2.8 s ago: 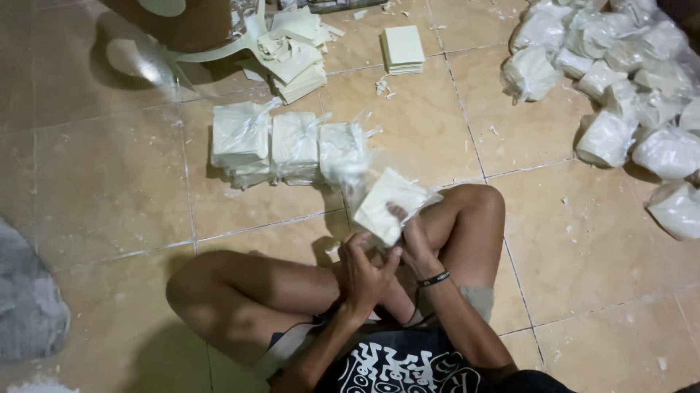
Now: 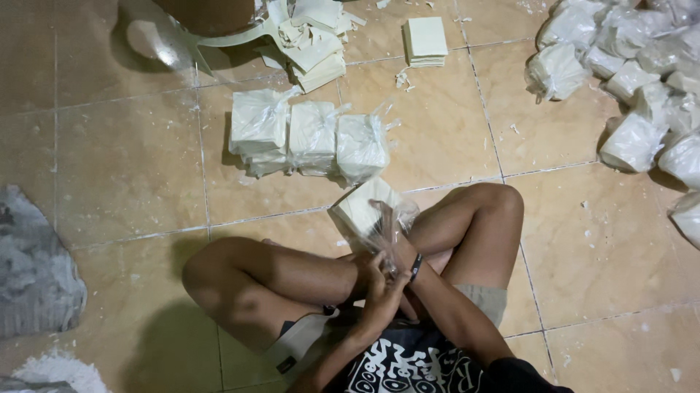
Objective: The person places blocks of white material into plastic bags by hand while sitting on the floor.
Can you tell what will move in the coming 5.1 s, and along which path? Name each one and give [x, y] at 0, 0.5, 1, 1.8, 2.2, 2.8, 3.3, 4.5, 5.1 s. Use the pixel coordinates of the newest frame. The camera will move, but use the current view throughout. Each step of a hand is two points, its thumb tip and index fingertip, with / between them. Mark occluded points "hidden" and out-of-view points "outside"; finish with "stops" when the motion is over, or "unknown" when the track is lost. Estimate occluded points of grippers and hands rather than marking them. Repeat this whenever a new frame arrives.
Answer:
left hand: [407, 272]/[391, 253] [397, 266]/[397, 257] [396, 266]/[393, 263] [395, 234]/[394, 231] [364, 190]/[374, 190] [357, 189]/[365, 186] [361, 193]/[370, 187] [375, 199]/[373, 192] [373, 194]/[368, 194]
right hand: [374, 223]/[372, 203] [380, 230]/[382, 210] [421, 206]/[420, 199] [404, 223]/[407, 208] [401, 222]/[411, 209] [416, 221]/[421, 214] [392, 186]/[385, 186] [384, 197]/[381, 189] [383, 194]/[385, 189]

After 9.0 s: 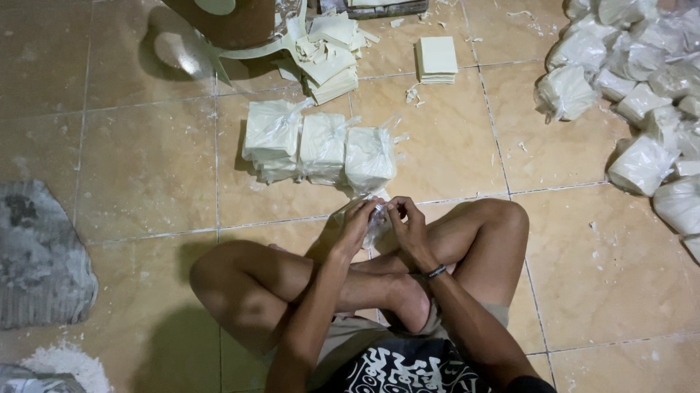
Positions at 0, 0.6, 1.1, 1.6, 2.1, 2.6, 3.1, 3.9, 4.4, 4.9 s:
left hand: [382, 196]/[384, 201] [376, 197]/[382, 202] [380, 199]/[384, 205] [379, 200]/[383, 207] [380, 202]/[391, 206] [381, 201]/[389, 203] [378, 201]/[385, 205] [389, 209]/[392, 209] [392, 235]/[394, 239] [383, 247]/[386, 248]
right hand: [390, 204]/[390, 204] [390, 201]/[390, 202] [383, 222]/[381, 220] [383, 218]/[389, 212] [384, 211]/[380, 208] [389, 210]/[385, 205] [388, 212]/[387, 205] [389, 210]/[387, 216] [391, 198]/[392, 199] [390, 198]/[392, 193]

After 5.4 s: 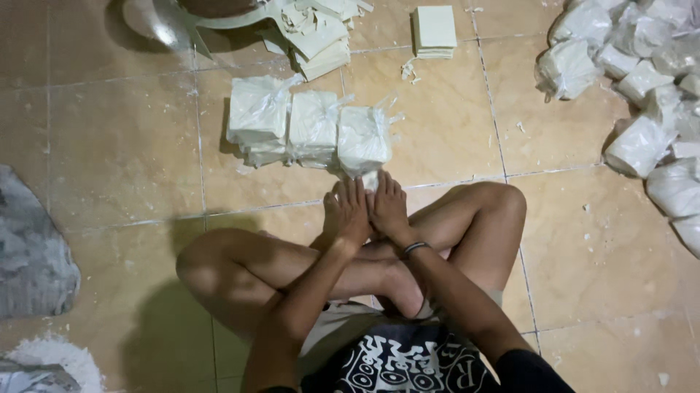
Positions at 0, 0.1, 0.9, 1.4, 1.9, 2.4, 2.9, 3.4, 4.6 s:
stack of white square sheets: [363, 190] [363, 187] [359, 194] [363, 194] [361, 195] [362, 193] [352, 203] [354, 198] [370, 189]
left hand: [372, 226]/[359, 180] [371, 223]/[360, 180] [370, 225]/[366, 214] [378, 217]/[368, 225] [380, 220]/[371, 230] [374, 209]/[370, 225] [369, 194]/[374, 202] [366, 195]/[361, 190] [387, 198]/[388, 204]
right hand: [370, 193]/[381, 170] [369, 191]/[380, 170] [387, 184]/[386, 192] [382, 197]/[391, 208] [384, 204]/[386, 199] [389, 195]/[393, 199] [387, 192]/[389, 200] [385, 193]/[386, 194] [384, 198]/[381, 188]

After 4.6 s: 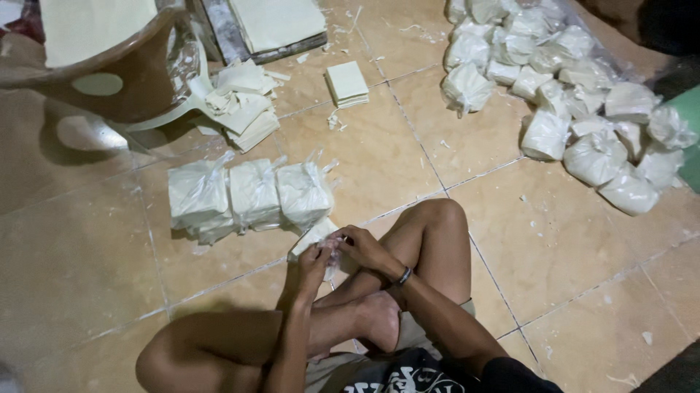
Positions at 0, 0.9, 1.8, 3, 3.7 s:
left hand: [331, 245]/[333, 250] [328, 241]/[332, 239] [328, 241]/[330, 239] [328, 248]/[329, 244] [341, 258]/[344, 254]
right hand: [334, 244]/[329, 236] [340, 248]/[341, 246] [337, 249]/[339, 248] stops

